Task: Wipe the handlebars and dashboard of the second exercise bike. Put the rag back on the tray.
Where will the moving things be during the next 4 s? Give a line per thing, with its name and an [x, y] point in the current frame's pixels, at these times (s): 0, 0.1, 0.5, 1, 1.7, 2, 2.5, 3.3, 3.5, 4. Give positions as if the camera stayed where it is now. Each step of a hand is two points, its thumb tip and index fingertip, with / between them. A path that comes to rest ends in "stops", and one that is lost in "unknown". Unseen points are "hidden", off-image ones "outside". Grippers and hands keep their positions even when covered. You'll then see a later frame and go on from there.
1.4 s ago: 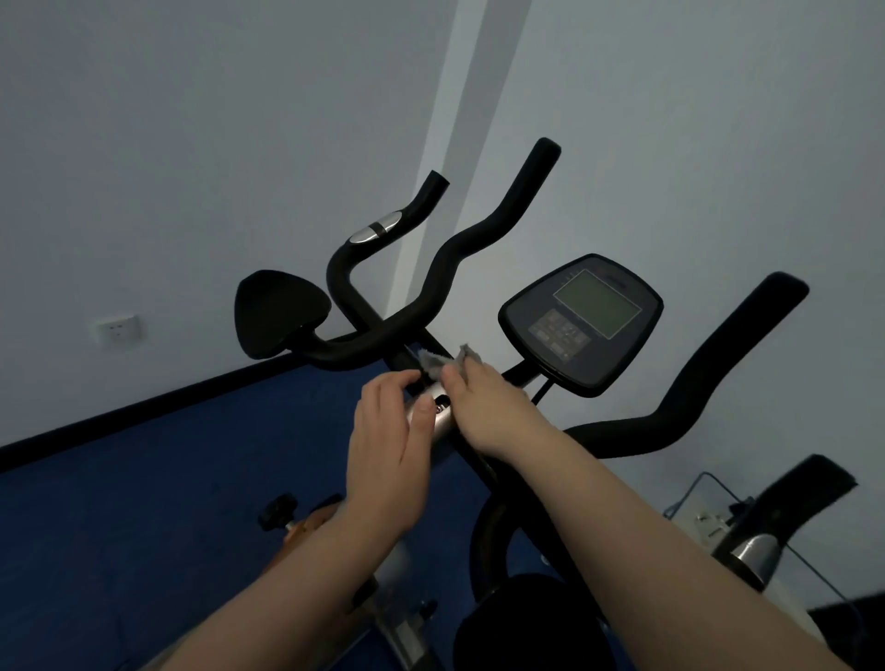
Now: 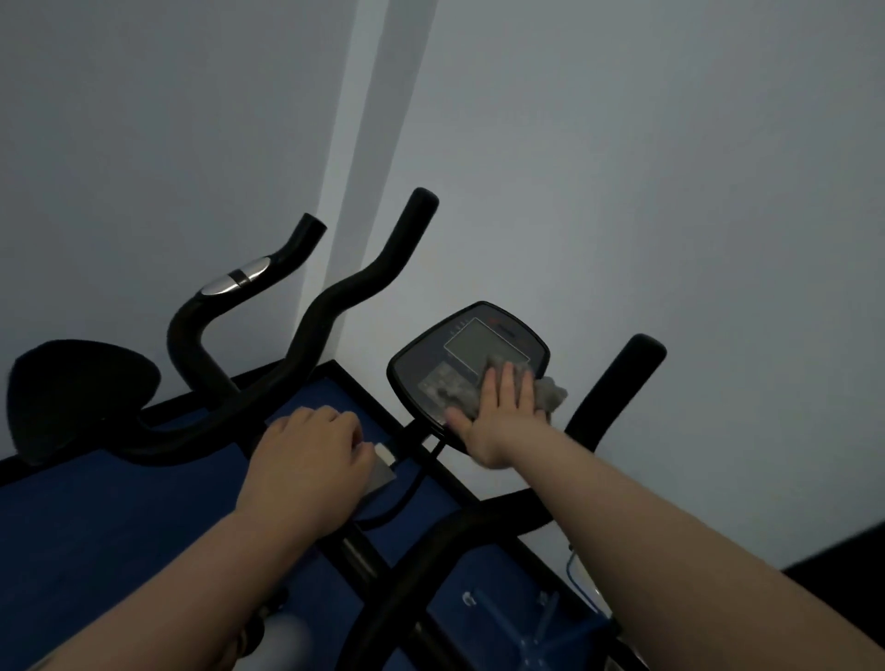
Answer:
gray rag: [503, 392] [511, 362] [490, 403] [436, 345] [291, 470] outside outside outside outside [714, 621]
left hand: [370, 430]/[362, 438] [368, 427]/[361, 438] [368, 428]/[363, 430] [353, 420]/[354, 417] [272, 489]/[293, 452] outside/[181, 670] outside outside outside [683, 655]/[679, 660]
right hand: [449, 408]/[493, 367] [460, 366]/[499, 335] [427, 443]/[451, 389] [386, 367]/[399, 327] [306, 499]/[288, 462] outside/[101, 667] outside outside outside [726, 633]/[716, 626]

